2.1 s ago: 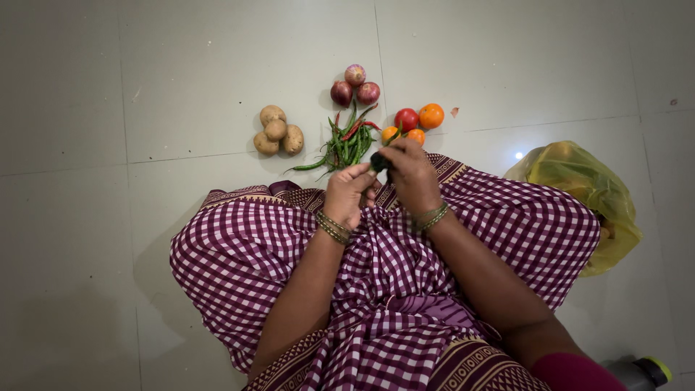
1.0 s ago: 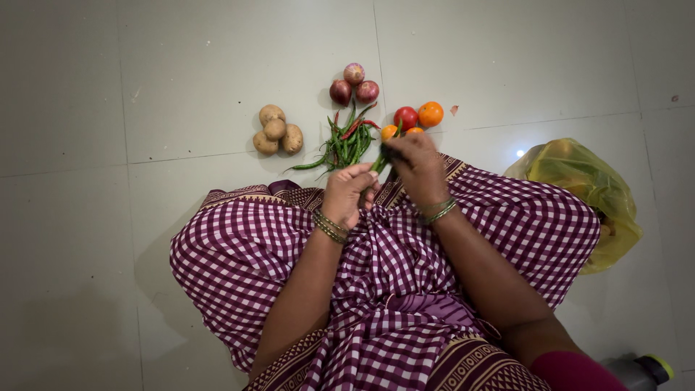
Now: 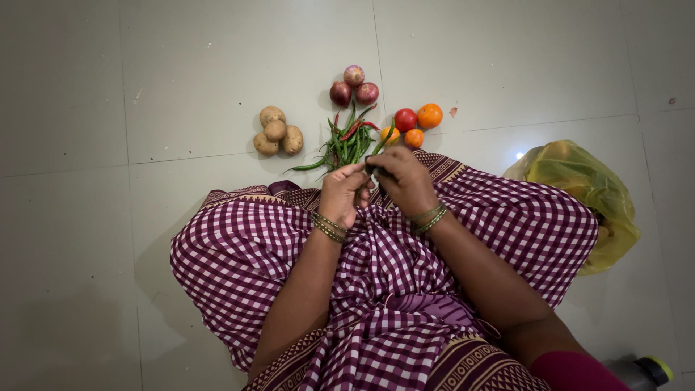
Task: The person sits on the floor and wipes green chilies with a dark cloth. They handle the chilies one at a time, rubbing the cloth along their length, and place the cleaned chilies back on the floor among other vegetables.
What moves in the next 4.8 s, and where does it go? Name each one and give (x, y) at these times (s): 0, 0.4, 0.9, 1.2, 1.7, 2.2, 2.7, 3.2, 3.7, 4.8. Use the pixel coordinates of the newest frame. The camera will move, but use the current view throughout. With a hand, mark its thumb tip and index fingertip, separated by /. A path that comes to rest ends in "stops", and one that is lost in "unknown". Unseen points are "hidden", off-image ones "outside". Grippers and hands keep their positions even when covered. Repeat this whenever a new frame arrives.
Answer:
dark cloth: (380, 171) (398, 151) (397, 156) (380, 170) (399, 152) (402, 148) (387, 162) (381, 171) (385, 167) (400, 156)
right hand: (377, 174)/(372, 159) (397, 152)/(395, 136) (394, 155)/(393, 140) (377, 173)/(372, 158) (396, 149)/(396, 135) (401, 148)/(400, 132) (383, 163)/(385, 147) (374, 175)/(376, 160) (378, 168)/(380, 154) (393, 152)/(397, 139)

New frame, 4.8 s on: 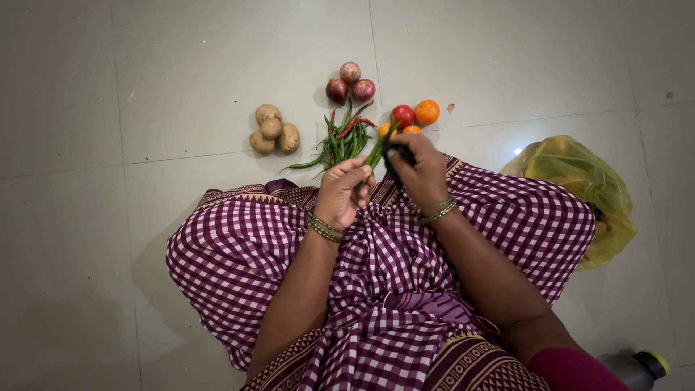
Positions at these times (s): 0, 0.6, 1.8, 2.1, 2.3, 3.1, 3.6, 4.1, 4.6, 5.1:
small bunch of green chilies: (379, 148) (379, 149) (395, 158) (385, 152) (378, 151) (366, 162) (368, 157) stops
dark cloth: (399, 155) (427, 141) (401, 159) (432, 141) (443, 128) (371, 164) (371, 155) (381, 151) stops
left hand: (367, 168)/(371, 157) (365, 166)/(370, 157) (373, 170)/(374, 161) (358, 165)/(359, 157) (355, 164)/(354, 155) (363, 167)/(363, 159) (362, 165)/(362, 157) (357, 162)/(356, 153) stops
right hand: (391, 152)/(395, 139) (430, 126)/(436, 116) (397, 145)/(401, 139) (436, 124)/(441, 122) (474, 118)/(461, 111) (368, 169)/(369, 154) (372, 166)/(371, 152) (380, 160)/(379, 144) stops

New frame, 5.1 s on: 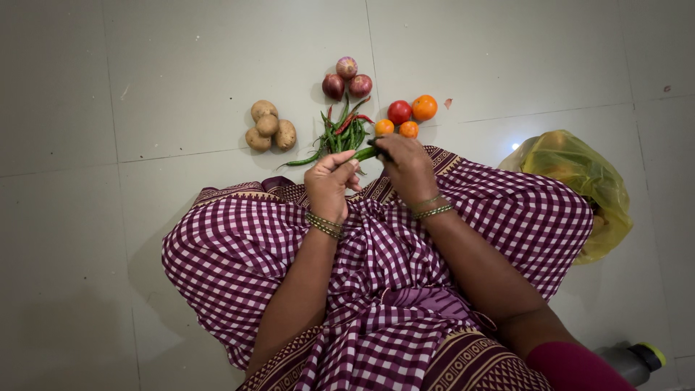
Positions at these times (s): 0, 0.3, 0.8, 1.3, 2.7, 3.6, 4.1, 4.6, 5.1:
dark cloth: (381, 150) (369, 157) (378, 151) (384, 149) (377, 154) (369, 158) (369, 163) (376, 157) (379, 155)
right hand: (380, 154)/(378, 140) (371, 164)/(367, 149) (375, 158)/(375, 140) (381, 154)/(381, 138) (371, 161)/(371, 143) (370, 164)/(368, 148) (368, 167)/(366, 151) (371, 162)/(371, 145) (373, 161)/(374, 143)

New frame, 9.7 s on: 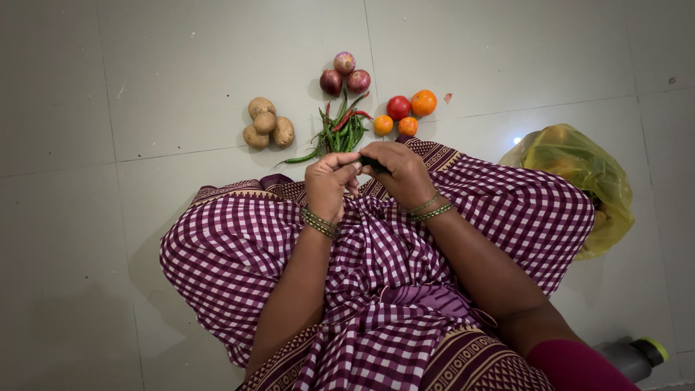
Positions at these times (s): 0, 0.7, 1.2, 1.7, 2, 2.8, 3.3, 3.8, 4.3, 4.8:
small bunch of green chilies: (365, 160) (351, 137) (376, 145) (376, 149) (374, 147) (376, 148) (377, 149) (374, 148) (372, 146) (369, 145)
dark cloth: (374, 164) (436, 119) (378, 148) (371, 156) (370, 154) (372, 158) (370, 158) (371, 156) (378, 151) (381, 148)
left hand: (356, 163)/(357, 155) (323, 151)/(322, 144) (346, 159)/(345, 153) (345, 161)/(345, 153) (344, 159)/(345, 152) (346, 160)/(347, 153) (347, 160)/(347, 153) (346, 159)/(346, 152) (342, 158)/(342, 150) (340, 157)/(340, 150)
right hand: (366, 170)/(366, 151) (429, 119)/(438, 99) (385, 151)/(380, 130) (375, 162)/(369, 139) (377, 159)/(371, 136) (374, 159)/(369, 141) (372, 159)/(367, 141) (374, 158)/(370, 141) (379, 155)/(374, 135) (383, 153)/(381, 132)

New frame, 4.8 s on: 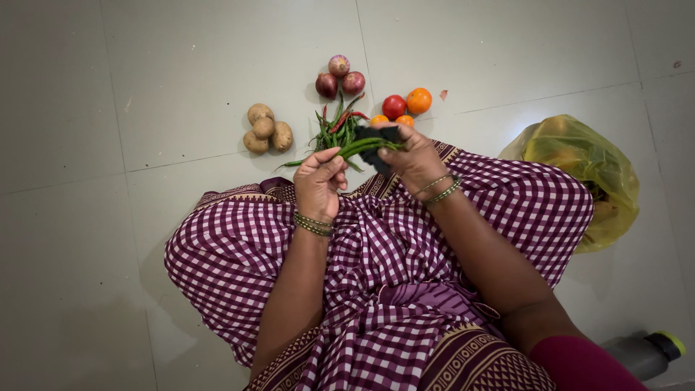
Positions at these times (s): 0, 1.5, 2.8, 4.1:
small bunch of green chilies: (366, 143) (371, 148) (352, 150) (363, 141)
dark cloth: (377, 147) (368, 156) (363, 144) (384, 138)
right hand: (379, 151)/(377, 131) (370, 160)/(365, 140) (362, 155)/(357, 143) (376, 135)/(378, 123)

